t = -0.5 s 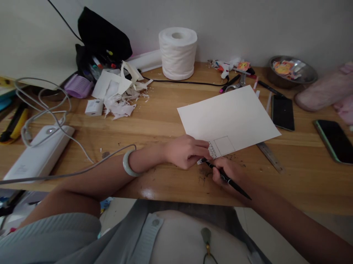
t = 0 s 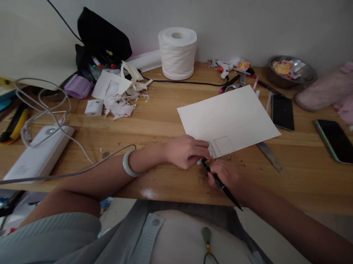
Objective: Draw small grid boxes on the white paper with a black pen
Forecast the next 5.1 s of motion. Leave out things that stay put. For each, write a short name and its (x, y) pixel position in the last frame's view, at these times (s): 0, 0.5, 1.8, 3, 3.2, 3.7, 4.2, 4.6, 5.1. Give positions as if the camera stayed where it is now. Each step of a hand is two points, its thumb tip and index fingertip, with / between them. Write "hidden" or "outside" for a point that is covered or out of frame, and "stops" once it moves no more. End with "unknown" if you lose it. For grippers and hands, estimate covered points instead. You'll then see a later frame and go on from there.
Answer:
black pen: (222, 186) (229, 186) (259, 146) (263, 143) (256, 144) (250, 146) (247, 145) (245, 145) (236, 152)
small black pen cap: (202, 159) (203, 160) (203, 126) (220, 135) (218, 136) (218, 137) stops
left hand: (196, 155)/(209, 162) (197, 155)/(210, 162) (197, 123)/(200, 119) (215, 130)/(225, 132) (215, 131)/(224, 133) (214, 132)/(224, 136) (220, 139)/(224, 137) stops
right hand: (210, 175)/(209, 179) (215, 175)/(216, 179) (240, 139)/(239, 141) (244, 136)/(242, 141) (238, 138)/(237, 144) (233, 141)/(234, 146) (232, 141)/(233, 146) (231, 141)/(230, 146) (226, 145)/(223, 150)

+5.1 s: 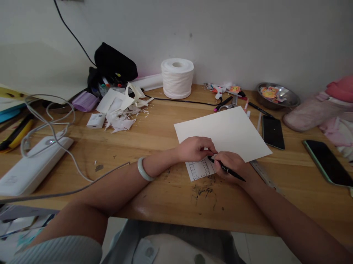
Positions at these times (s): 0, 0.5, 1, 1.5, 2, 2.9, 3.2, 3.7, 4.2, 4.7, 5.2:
black pen: (227, 169) (226, 170) (229, 163) (231, 155) (231, 148) (231, 146) (231, 146) (230, 146) (226, 141) (226, 141) (223, 138)
right hand: (218, 162)/(215, 166) (218, 162)/(217, 168) (218, 158)/(218, 162) (221, 151)/(221, 156) (222, 147)/(222, 152) (222, 144)/(221, 151) (221, 144)/(220, 150) (220, 144)/(219, 150) (218, 140)/(219, 148) (218, 139)/(218, 149) (216, 139)/(217, 148)

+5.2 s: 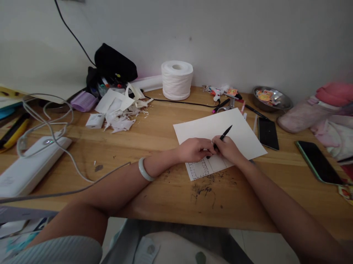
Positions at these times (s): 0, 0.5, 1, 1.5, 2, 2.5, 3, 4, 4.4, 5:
black pen: (221, 139) (212, 134) (212, 134) (212, 133) (231, 144) (229, 149) (229, 149) (238, 151) (236, 162) (231, 167)
right hand: (214, 139)/(216, 148) (205, 140)/(210, 145) (205, 140)/(211, 147) (205, 140)/(211, 147) (221, 145)/(224, 150) (221, 149)/(223, 154) (221, 149)/(222, 155) (227, 147)/(228, 154) (222, 156)/(222, 162) (220, 160)/(219, 165)

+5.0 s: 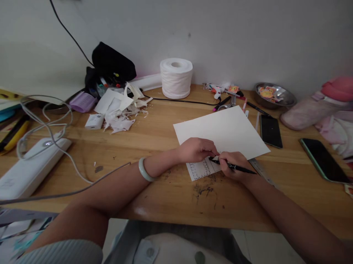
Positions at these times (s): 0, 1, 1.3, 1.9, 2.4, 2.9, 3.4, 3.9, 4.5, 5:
black pen: (233, 166) (229, 171) (230, 170) (231, 169) (239, 148) (233, 147) (233, 147) (232, 148) (216, 131) (214, 134)
right hand: (221, 159)/(220, 165) (221, 162)/(216, 166) (222, 162)/(218, 167) (221, 161)/(221, 167) (226, 144)/(225, 151) (221, 145)/(221, 152) (222, 146)/(221, 152) (221, 147)/(221, 153) (209, 136)/(212, 141) (206, 139)/(209, 145)

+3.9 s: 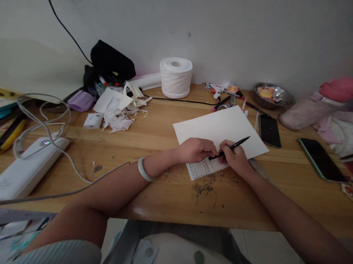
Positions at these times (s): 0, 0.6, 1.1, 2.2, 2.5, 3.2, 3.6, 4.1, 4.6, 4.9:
black pen: (231, 147) (216, 131) (213, 134) (214, 134) (214, 135) (219, 132) stops
right hand: (221, 147)/(220, 153) (209, 136)/(212, 141) (205, 139)/(208, 144) (207, 139)/(210, 145) (208, 141)/(210, 147) (212, 136)/(215, 141) stops

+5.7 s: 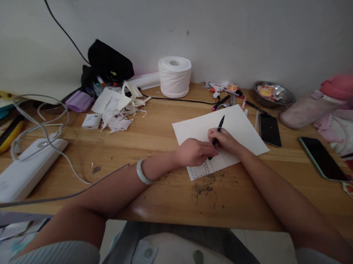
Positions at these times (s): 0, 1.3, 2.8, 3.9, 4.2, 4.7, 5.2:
black pen: (218, 133) (210, 135) (226, 176) (227, 174) (223, 179) (220, 181) (219, 180)
right hand: (210, 136)/(212, 141) (202, 140)/(206, 145) (217, 166)/(214, 169) (219, 167)/(216, 170) (215, 168)/(212, 171) stops

